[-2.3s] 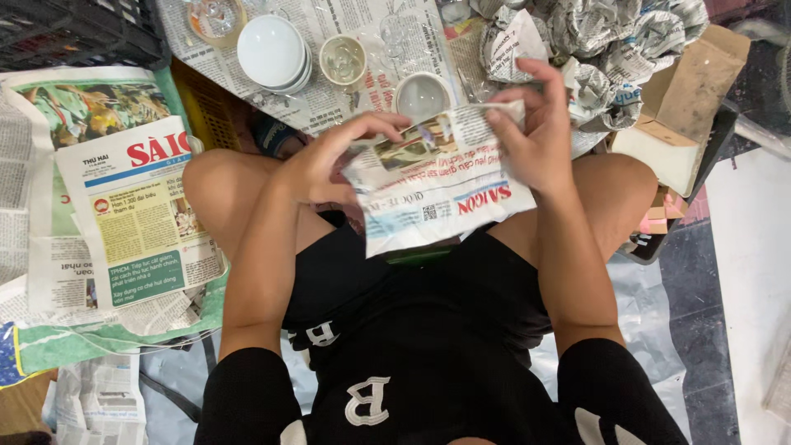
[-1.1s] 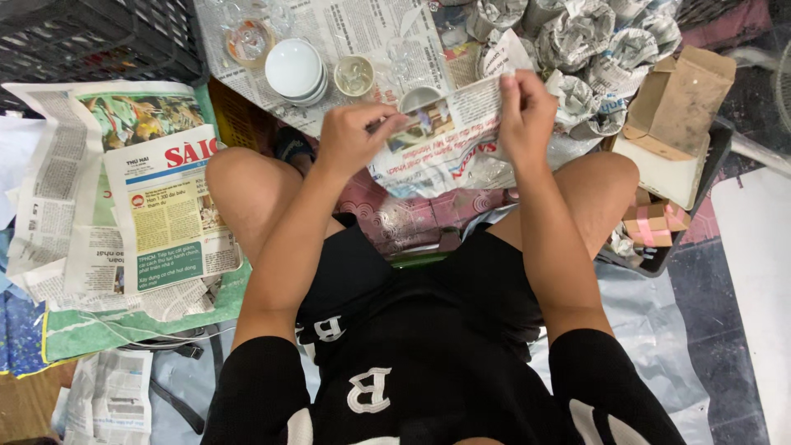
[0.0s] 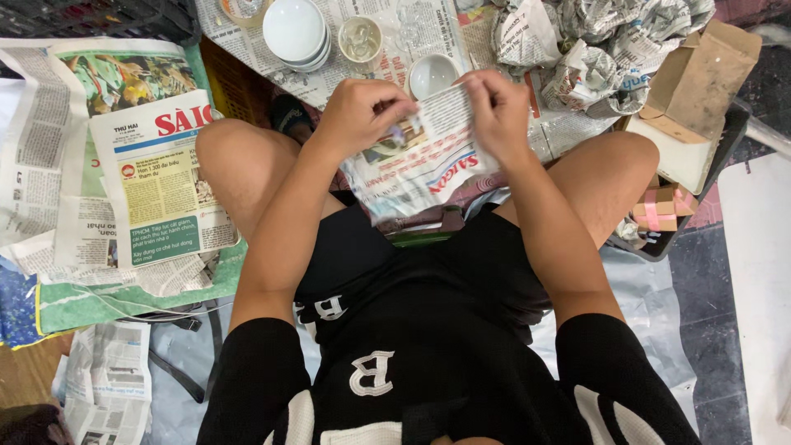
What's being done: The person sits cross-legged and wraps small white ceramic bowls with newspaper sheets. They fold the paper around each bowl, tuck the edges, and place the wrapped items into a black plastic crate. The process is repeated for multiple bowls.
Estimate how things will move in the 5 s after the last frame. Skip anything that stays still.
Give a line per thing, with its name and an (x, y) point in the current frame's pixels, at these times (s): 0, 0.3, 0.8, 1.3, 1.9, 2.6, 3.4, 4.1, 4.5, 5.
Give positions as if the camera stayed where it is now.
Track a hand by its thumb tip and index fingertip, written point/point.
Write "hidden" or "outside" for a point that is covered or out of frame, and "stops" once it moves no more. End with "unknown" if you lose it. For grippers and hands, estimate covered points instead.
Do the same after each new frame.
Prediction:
newspaper sheet with red and blue masthead: (418, 158) (446, 129) (432, 151) (459, 129) (435, 144) (425, 97) (434, 113) (423, 122) (421, 136) (446, 127)
left hand: (416, 109)/(414, 111) (396, 118)/(377, 121) (402, 110)/(400, 104) (410, 114)/(408, 119) (426, 143)/(418, 134) (403, 80)/(401, 74) (391, 89)/(399, 88) (405, 101)/(409, 89) (419, 106)/(415, 100) (419, 107)/(416, 105)
right hand: (472, 77)/(463, 81) (514, 58)/(506, 60) (472, 83)/(466, 84) (521, 56)/(516, 57) (454, 115)/(454, 92) (451, 92)/(453, 81) (466, 86)/(467, 71) (447, 106)/(448, 99) (446, 94)/(448, 101) (480, 78)/(475, 77)

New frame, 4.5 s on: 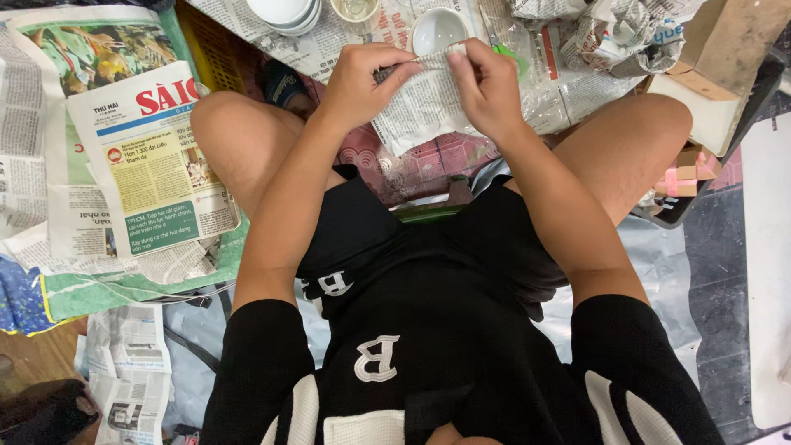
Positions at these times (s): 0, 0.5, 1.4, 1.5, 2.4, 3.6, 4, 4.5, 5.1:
newspaper sheet with red and blue masthead: (423, 105) (451, 94) (436, 53) (438, 54) (424, 92) (447, 81) (427, 110) (413, 76) (426, 78)
left hand: (419, 70)/(415, 63) (419, 71)/(416, 69) (404, 51)/(406, 38) (407, 58)/(406, 39) (397, 70)/(407, 61) (417, 85)/(379, 91) (437, 97)/(424, 94) (413, 58)/(403, 67) (412, 73)/(414, 48)
right hand: (450, 55)/(452, 62) (489, 34)/(484, 33) (475, 50)/(474, 32) (469, 52)/(467, 34) (452, 76)/(457, 44) (491, 36)/(489, 34) (444, 73)/(444, 70) (470, 39)/(470, 34) (439, 68)/(440, 62)

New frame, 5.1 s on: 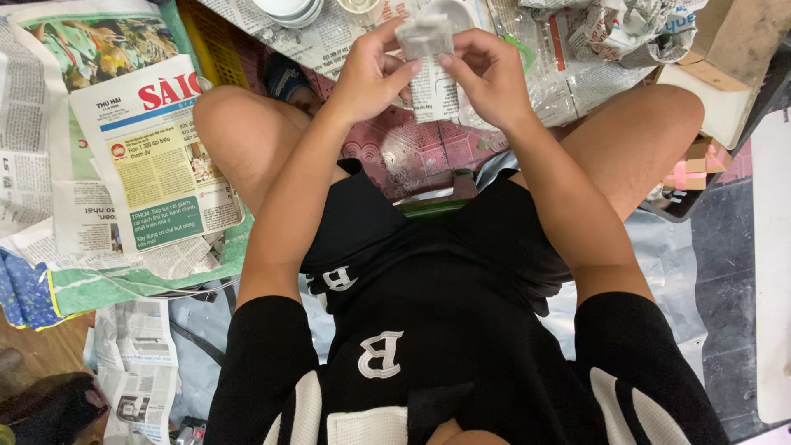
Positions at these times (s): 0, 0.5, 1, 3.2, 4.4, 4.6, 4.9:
crumpled newspaper sheet with red masthead: (554, 4) (554, 4) (554, 4) (554, 4) outside outside (451, 64)
left hand: (416, 65)/(418, 39) (406, 60)/(419, 60) (420, 47)/(420, 27) outside (493, 69)/(512, 50) (479, 42)/(484, 6) (429, 52)/(459, 63)
right hand: (444, 60)/(445, 54) (439, 65)/(436, 55) (437, 63)/(435, 63) (341, 129)/(321, 96) outside outside (445, 94)/(437, 68)

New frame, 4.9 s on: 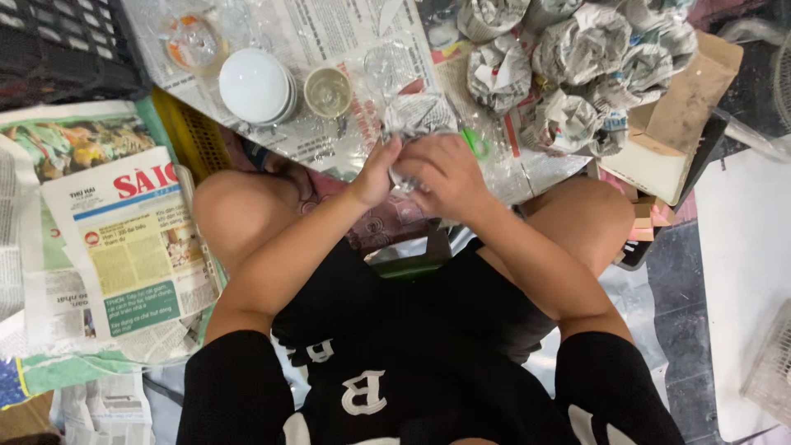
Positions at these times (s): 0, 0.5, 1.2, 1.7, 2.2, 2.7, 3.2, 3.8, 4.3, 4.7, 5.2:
crumpled newspaper sheet with red masthead: (418, 126) (399, 125) (412, 131) (408, 144) (434, 142) (436, 135) (335, 108) (330, 113) (392, 112) (434, 139) (419, 134)
small white ceramic dish: hidden hidden hidden hidden hidden hidden (450, 100) (415, 130) hidden hidden hidden
left hand: (396, 133)/(424, 137) (349, 115)/(399, 117) (360, 126)/(402, 113) (355, 124)/(389, 111) (366, 113)/(407, 112) (366, 140)/(397, 139) (239, 93)/(232, 62) (216, 83)/(228, 50) (316, 101)/(344, 119) (398, 177)/(375, 87) (346, 95)/(342, 84)
right hand: (412, 177)/(402, 163) (411, 191)/(401, 177) (424, 156)/(439, 118) (442, 124)/(448, 139) (499, 103)/(471, 96) (446, 142)/(455, 118) (477, 99)/(488, 89) (437, 123)/(447, 108) (455, 135)/(469, 78) (467, 100)/(469, 80) (458, 104)/(455, 97)

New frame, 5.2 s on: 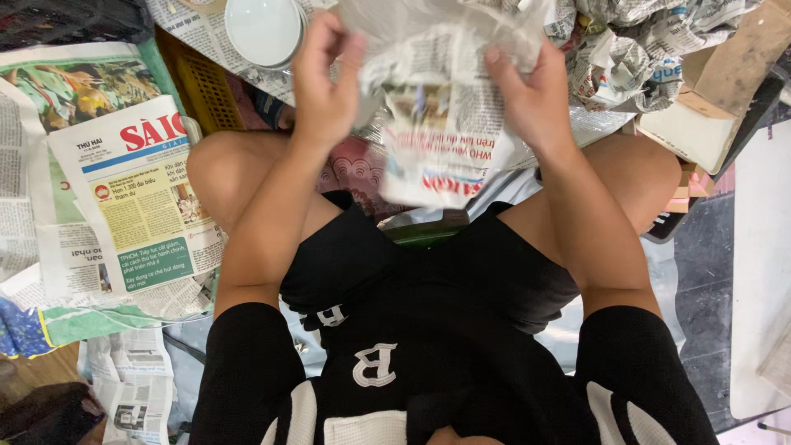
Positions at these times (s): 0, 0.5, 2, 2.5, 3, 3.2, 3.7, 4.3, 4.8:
crumpled newspaper sheet with red masthead: (442, 93) (438, 111) (491, 124) (487, 115) (455, 88) (435, 86) (451, 110) (448, 96) (439, 126)
left hand: (365, 43)/(361, 29) (385, 75)/(381, 52) (411, 104)/(411, 83) (403, 83)/(403, 67) (381, 60)/(386, 43) (368, 45)/(369, 30) (350, 60)/(356, 66) (355, 50)/(349, 33) (409, 101)/(400, 79)
right hand: (490, 55)/(487, 46) (495, 53)/(492, 55) (603, 4)/(595, 23) outside/(597, 19) (544, 48)/(549, 15) (508, 54)/(513, 29) (545, 60)/(527, 64) (525, 65)/(521, 50) (480, 97)/(513, 40)

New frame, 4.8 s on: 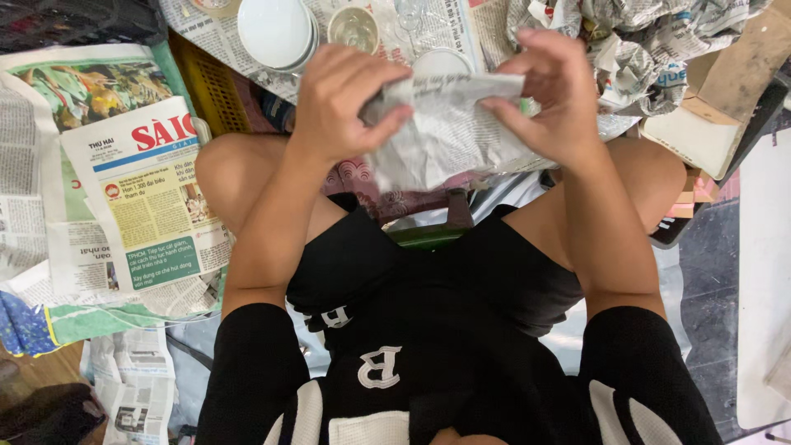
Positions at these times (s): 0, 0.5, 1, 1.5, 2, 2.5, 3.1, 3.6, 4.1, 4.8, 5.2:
crumpled newspaper sheet with red masthead: (445, 126) (445, 115) (452, 120) (461, 115) (461, 128) (446, 156) (449, 107) (459, 71) (458, 62) (445, 88) (435, 97)
left hand: (415, 100)/(407, 79) (430, 110)/(427, 100) (413, 97)/(400, 91) (395, 93)/(385, 74) (436, 148)/(428, 124) (433, 145)/(421, 139) (416, 87)/(397, 87) (406, 71)/(389, 78) (412, 68)/(396, 70) (374, 83)/(394, 97) (403, 106)/(412, 82)
right hand: (486, 97)/(520, 40) (456, 107)/(453, 91) (516, 50)/(510, 53) (537, 38)/(528, 49) (515, 50)/(516, 46) (486, 88)/(484, 82) (532, 37)/(544, 25) (547, 34)/outside (490, 63)/(488, 44) (525, 63)/(507, 30) (473, 82)/(476, 69)

